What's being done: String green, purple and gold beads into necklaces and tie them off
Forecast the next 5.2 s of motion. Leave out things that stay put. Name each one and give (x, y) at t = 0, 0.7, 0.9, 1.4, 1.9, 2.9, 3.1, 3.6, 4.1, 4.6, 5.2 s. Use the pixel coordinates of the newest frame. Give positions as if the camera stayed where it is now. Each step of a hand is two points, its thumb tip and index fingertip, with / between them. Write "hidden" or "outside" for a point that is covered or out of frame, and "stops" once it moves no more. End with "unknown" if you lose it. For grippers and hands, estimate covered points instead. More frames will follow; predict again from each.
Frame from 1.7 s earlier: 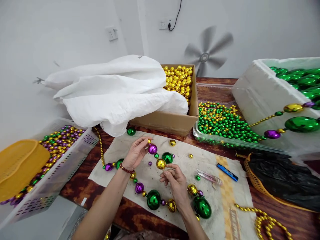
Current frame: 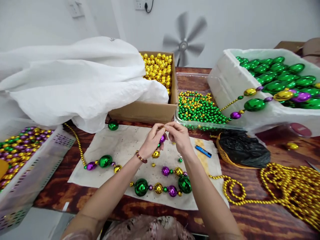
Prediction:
long threading needle: (165, 128) (166, 107) (160, 110) (171, 94) (188, 57) (174, 114) (175, 107) (160, 113) (156, 117) (146, 120) (145, 119)
left hand: (167, 129)/(167, 128) (162, 115)/(164, 114) (153, 119)/(156, 119) (150, 126)/(153, 126) (152, 131)/(155, 129) (131, 155)/(132, 154) (129, 157)/(131, 156) (128, 157)/(130, 156) (130, 152)/(132, 151) (141, 143)/(143, 144) (126, 150)/(126, 152)
right hand: (165, 126)/(166, 128) (167, 96)/(168, 101) (160, 103)/(160, 106) (159, 107)/(159, 113) (175, 90)/(175, 97) (171, 110)/(168, 115) (170, 116)/(168, 119) (157, 127)/(156, 130) (151, 130)/(152, 133) (138, 138)/(142, 141) (138, 138)/(138, 139)

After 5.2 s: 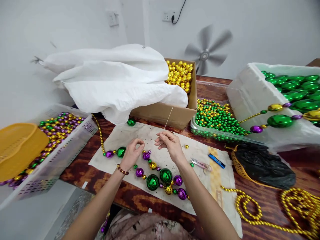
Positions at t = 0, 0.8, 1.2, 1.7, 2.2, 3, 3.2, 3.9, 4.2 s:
long threading needle: (169, 118) (161, 145) (158, 147) (155, 147) (155, 146) (151, 145) stops
large green bead: (131, 122) (139, 125) (144, 128) (147, 126) (149, 130) (145, 132) (144, 131) stops
right hand: (160, 135)/(158, 136) (164, 158)/(162, 159) (162, 158)/(160, 161) (161, 158)/(159, 162) (158, 153)/(156, 157) (156, 152)/(153, 156) (156, 154)/(154, 157) (155, 152)/(152, 155) (154, 152)/(152, 156)

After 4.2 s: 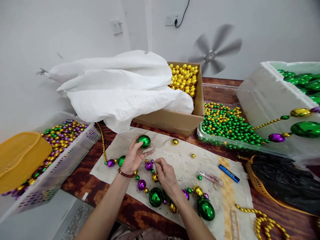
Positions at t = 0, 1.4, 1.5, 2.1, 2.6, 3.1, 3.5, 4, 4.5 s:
long threading needle: (151, 156) (149, 156) (149, 156) (147, 158) (149, 155) (148, 155) (150, 142) (162, 134) (155, 149)
large green bead: (144, 142) (142, 141) (143, 140) (135, 137) (142, 141) (141, 141) (152, 148) (164, 148) (160, 156)
small purple bead: (152, 161) (152, 161) (152, 161) (152, 161) hidden hidden hidden hidden (143, 139)
left hand: (143, 142)/(143, 136) (142, 140)/(142, 134) (140, 139)/(141, 134) (132, 135)/(132, 132) (140, 139)/(140, 135) (140, 139)/(140, 137) (148, 145)/(150, 142) (153, 160)/(153, 159) (143, 138)/(145, 136)
right hand: (156, 163)/(154, 167) (154, 162)/(152, 165) (154, 162)/(152, 165) (155, 169)/(153, 170) (153, 164)/(152, 167) (151, 165)/(150, 168) (156, 158)/(155, 160) (166, 157)/(165, 160) (166, 165)/(164, 168)

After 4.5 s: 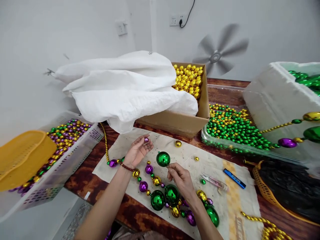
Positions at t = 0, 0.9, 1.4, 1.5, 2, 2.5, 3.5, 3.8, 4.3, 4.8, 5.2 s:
long threading needle: (158, 151) (153, 150) (161, 136) (164, 135) (199, 139) (211, 148) (188, 148) (172, 154) (166, 150) (166, 152) (167, 136)
large green bead: (163, 159) (161, 160) (165, 153) (165, 152) (164, 159) (159, 159) stops
medium gold bead: (178, 143) (178, 143) (178, 143) (178, 143) (178, 143) (178, 143) (174, 139) (162, 136) (161, 135) (163, 138) (168, 148)
small purple bead: (146, 140) (147, 141) (163, 145) (164, 144) hidden hidden (168, 162) stops
left hand: (146, 139)/(148, 137) (147, 138)/(150, 138) (164, 139)/(164, 140) (167, 139)/(167, 141) (176, 152)/(175, 156) (171, 158)/(172, 161) (178, 143)/(178, 137) (164, 134)/(165, 130) (161, 131)/(163, 129) (164, 135)/(166, 132) (168, 149)/(169, 144)
right hand: (169, 168)/(167, 171) (167, 168)/(165, 171) (165, 161)/(166, 149) (168, 159)/(167, 149) (192, 141)/(190, 142) (202, 150)/(200, 153) (183, 162)/(181, 163) (176, 167)/(172, 168) (173, 169)/(168, 170) (170, 164)/(167, 165) (172, 157)/(168, 158)

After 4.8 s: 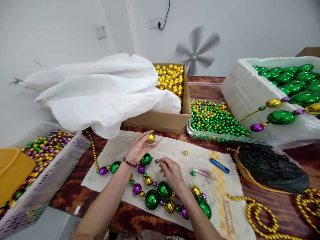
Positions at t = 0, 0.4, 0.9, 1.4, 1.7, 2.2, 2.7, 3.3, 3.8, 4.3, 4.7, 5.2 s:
long threading needle: (155, 151) (155, 135) (155, 142) (155, 147) (159, 136) (151, 151) (151, 149) (150, 134) (163, 132) (188, 125) (212, 129) (162, 152)
medium gold bead: (151, 138) (159, 147) (157, 149) (156, 150) (161, 146) (157, 157) (157, 157) (155, 147) (158, 148) (159, 149) (146, 149) (132, 150)
small green bead: (193, 173) (193, 173) (179, 158) (164, 142) (155, 133) (141, 137) (143, 139) (153, 142) hidden hidden hidden (129, 146)
left hand: (150, 135)/(153, 132) (157, 148)/(158, 143) unknown
right hand: (161, 162)/(157, 164) (162, 156)/(159, 157) unknown

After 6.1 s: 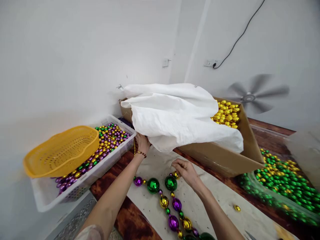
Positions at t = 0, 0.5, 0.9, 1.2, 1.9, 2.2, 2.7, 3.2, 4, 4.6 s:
green, purple and gold bead necklace: (170, 210) (171, 207) (170, 210) (170, 214) outside outside outside outside outside outside
pinkish thread snips: outside outside outside outside outside outside outside (266, 223) (172, 177) outside
right hand: (172, 164)/(173, 169) (177, 168)/(176, 173) (177, 173)/(177, 179) (178, 175)/(177, 181) (187, 176)/(187, 181) (202, 178)/(199, 179) outside (268, 232)/(254, 218) (172, 179)/(172, 184) outside

